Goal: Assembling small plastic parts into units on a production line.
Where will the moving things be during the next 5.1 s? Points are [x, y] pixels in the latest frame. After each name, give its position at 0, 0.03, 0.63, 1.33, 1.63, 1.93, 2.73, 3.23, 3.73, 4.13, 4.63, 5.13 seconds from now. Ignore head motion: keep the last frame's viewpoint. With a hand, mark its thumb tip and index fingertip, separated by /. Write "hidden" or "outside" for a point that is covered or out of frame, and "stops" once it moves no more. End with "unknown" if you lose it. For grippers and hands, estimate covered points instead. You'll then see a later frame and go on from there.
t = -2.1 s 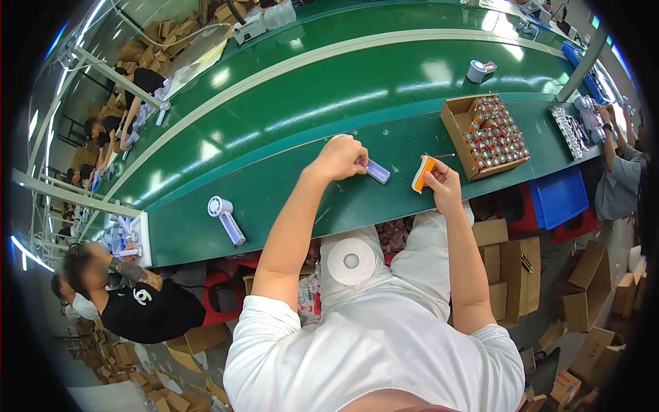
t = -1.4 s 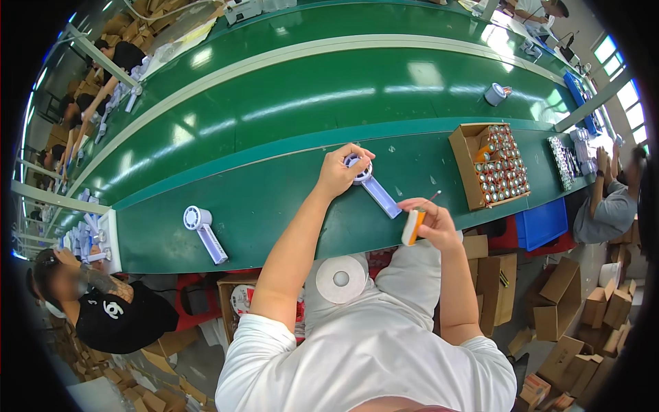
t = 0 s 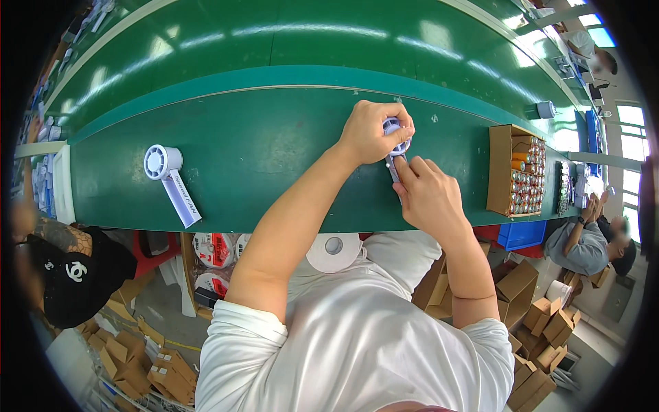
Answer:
lavender handheld fan housing: [394, 152] [395, 152] [450, 33] [489, 58] stops
lavender handheld fan housing: [172, 182] [172, 182] [172, 182] [172, 182] [172, 182] [174, 167] [408, 142] stops
orange battery with wire: hidden hidden [454, 46] [491, 72] stops
orange battery with wire: hidden hidden hidden hidden [540, 190] [450, 233] [452, 263] [459, 251] [455, 292] [410, 297] [431, 249] [431, 285]
white roll of foam tape: [334, 246] [334, 246] [334, 246] [334, 246] [334, 246] [334, 246] [329, 247] [340, 258] [395, 262] [388, 251] [324, 223] [385, 241]
left hand: [409, 132]/[403, 131] [409, 132]/[403, 130] [390, 106]/[390, 82] [392, 115]/[398, 105] [284, 188]/[269, 172] [202, 176]/[182, 174] [362, 267]/[363, 239] [348, 277]/[356, 241] [403, 293]/[397, 234] [399, 288]/[378, 223] [340, 247]/[314, 184] [401, 273]/[410, 233]
right hand: [399, 182]/[402, 159] [399, 184]/[401, 160] [442, 61]/[453, 62] [512, 152]/[521, 161] [537, 199]/[546, 191] [464, 231]/[463, 212] [464, 257]/[461, 233] [446, 249]/[453, 230] [443, 288]/[436, 279] [391, 291]/[399, 291] [415, 250]/[423, 241] [430, 288]/[442, 260]

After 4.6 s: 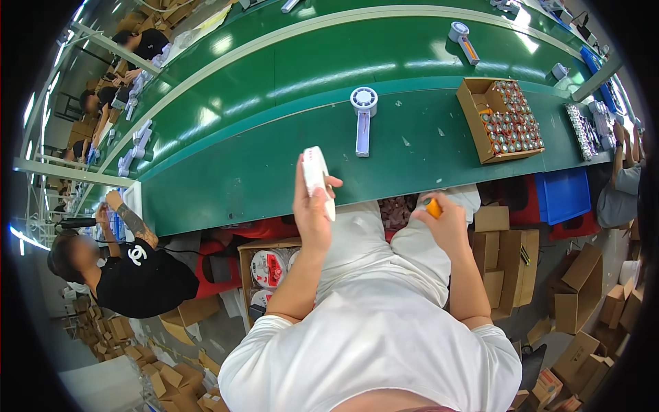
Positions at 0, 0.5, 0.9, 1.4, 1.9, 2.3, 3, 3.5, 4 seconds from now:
lavender handheld fan housing: [364, 117] [364, 117] [364, 117] [364, 117] [364, 117] [364, 117] [388, 109] [380, 116] [373, 113]
orange battery with wire: [433, 208] [409, 213] [426, 204] [433, 189] [432, 143] [431, 144] [436, 152] [415, 142] hidden
white roll of foam tape: [318, 183] [360, 183] [361, 188] [374, 209] [354, 235] stops
left hand: [320, 186]/[305, 156] [388, 215]/[365, 164] [390, 224]/[377, 177] [396, 246]/[399, 200] [368, 255]/[364, 237] [354, 131]/[360, 129] [384, 94]/[381, 94] [388, 99]/[385, 105] [389, 104]/[385, 108]
right hand: [418, 211]/[424, 202] [408, 215]/[412, 188] [425, 201]/[429, 180] [455, 190]/[455, 176] [435, 136]/[436, 127] [436, 139]/[437, 129] [438, 144]/[440, 133] [409, 138]/[410, 117] [397, 151]/[394, 132]

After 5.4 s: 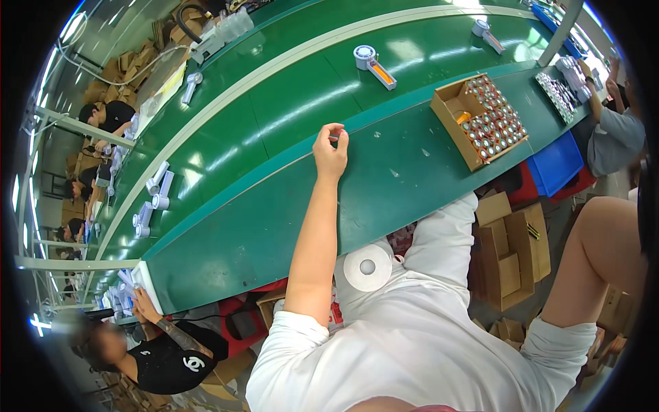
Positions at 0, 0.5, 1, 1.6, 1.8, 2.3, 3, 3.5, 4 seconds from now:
orange battery with wire: [463, 117] [463, 117] [463, 117] [465, 106] [466, 101] [467, 84] [417, 243] [381, 293] [383, 278]
white roll of foam tape: [368, 268] [368, 268] [368, 268] [362, 271] [365, 268] [383, 286] [334, 239] [323, 255] [323, 240]
left hand: [344, 131]/[342, 128] [340, 130]/[338, 127] [342, 131]/[339, 126] [380, 282]/[372, 271] [388, 280]/[375, 259] [383, 306]/[379, 265] [351, 278]/[314, 225] [342, 301]/[300, 238] [365, 263]/[305, 237]

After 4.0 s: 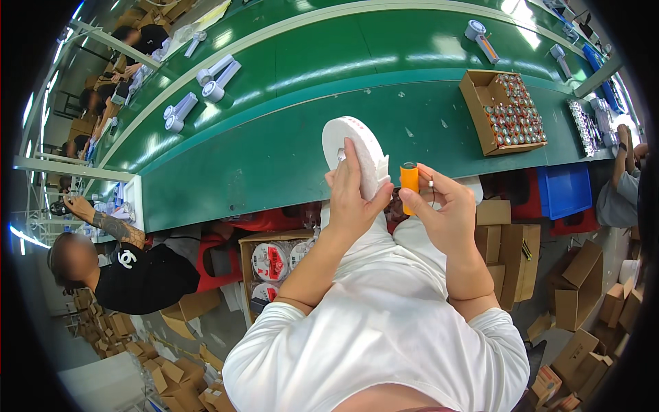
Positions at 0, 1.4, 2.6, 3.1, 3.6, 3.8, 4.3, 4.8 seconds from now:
lavender handheld fan housing: [220, 81] [220, 81] [381, 125] [385, 122] [355, 125] [354, 129] [351, 129] [348, 129]
orange battery with wire: [410, 188] [447, 144] [441, 149] [442, 150] [439, 147] [400, 148] [387, 148] [383, 153]
white roll of foam tape: [353, 157] [351, 226] stops
left hand: [389, 184]/[345, 139] [362, 248]/[357, 227] [367, 132]/[374, 127] [379, 138]/[377, 127] [383, 119]/[380, 106] [381, 117]/[382, 105] [377, 116]/[381, 101] [370, 113]/[374, 97]
right hand: [401, 193]/[406, 166] [447, 141]/[450, 130] [441, 146]/[445, 132] [443, 148]/[447, 134] [438, 145]/[444, 124] [398, 150]/[400, 126] [384, 156]/[385, 135] [384, 153]/[381, 136]

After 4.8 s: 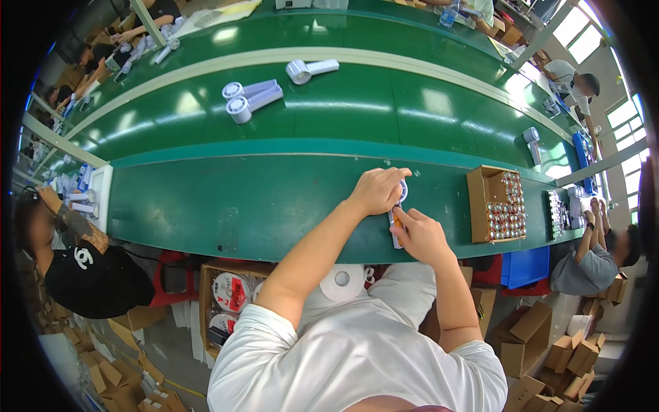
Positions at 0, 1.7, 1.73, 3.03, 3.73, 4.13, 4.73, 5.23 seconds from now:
lavender handheld fan housing: hidden [394, 128] [400, 143] [443, 194] [388, 193] stops
pair of lavender fan housings: [249, 100] [249, 100] [249, 100] [331, 127] [201, 178] [203, 189] stops
orange battery with wire: hidden hidden hidden hidden hidden hidden [511, 197] [416, 232]
white roll of foam tape: [342, 279] [342, 279] [342, 279] [342, 279] [342, 279] [342, 279] [337, 278] [372, 285]
left hand: [399, 187]/[407, 173] [364, 134]/[370, 107] [373, 151]/[381, 124] [313, 147]/[326, 116] [188, 201]/[209, 167] [272, 257]/[282, 239] [347, 300]/[356, 279] [361, 309]/[367, 249]
right hand: [402, 225]/[402, 210] [431, 215]/[435, 208] [432, 215]/[436, 205] [435, 211]/[446, 203] [379, 215]/[392, 205] [498, 199]/[502, 198] [525, 193]/[526, 188] [412, 229]/[417, 220]

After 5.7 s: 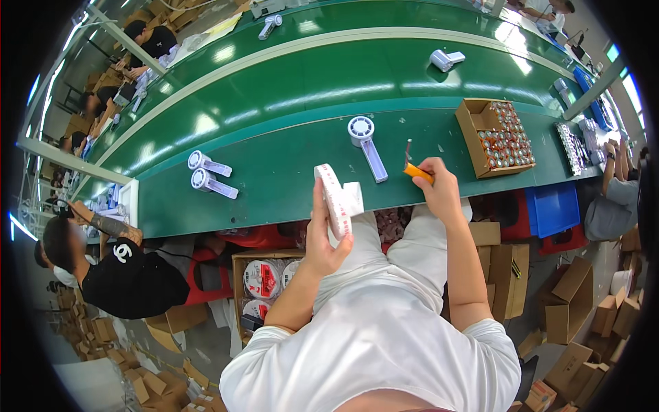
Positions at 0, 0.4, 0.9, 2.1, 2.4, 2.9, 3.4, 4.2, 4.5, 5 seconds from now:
orange battery with wire: [418, 173] [417, 222] [390, 269] [433, 209] [417, 219] [406, 222] [438, 190] [440, 158] [441, 161] [439, 163]
white roll of foam tape: [334, 204] [356, 198] [361, 207] [361, 197] [362, 194] [364, 196] [385, 218] [356, 241] stops
left hand: [349, 233]/[315, 180] [381, 241]/[360, 188] [374, 232]/[348, 189] [367, 215]/[350, 175] [380, 227]/[359, 178] [388, 232]/[380, 183] [400, 251]/[411, 209] [374, 260]/[371, 245] [365, 160]/[370, 155] [377, 129]/[376, 119]
right hand: [415, 184]/[419, 171] [391, 218]/[401, 207] [373, 254]/[381, 251] [426, 213]/[427, 205] [416, 221]/[412, 202] [401, 226]/[409, 209] [431, 194]/[440, 179] [442, 154]/[443, 148] [443, 157]/[444, 151] [439, 162]/[444, 152]

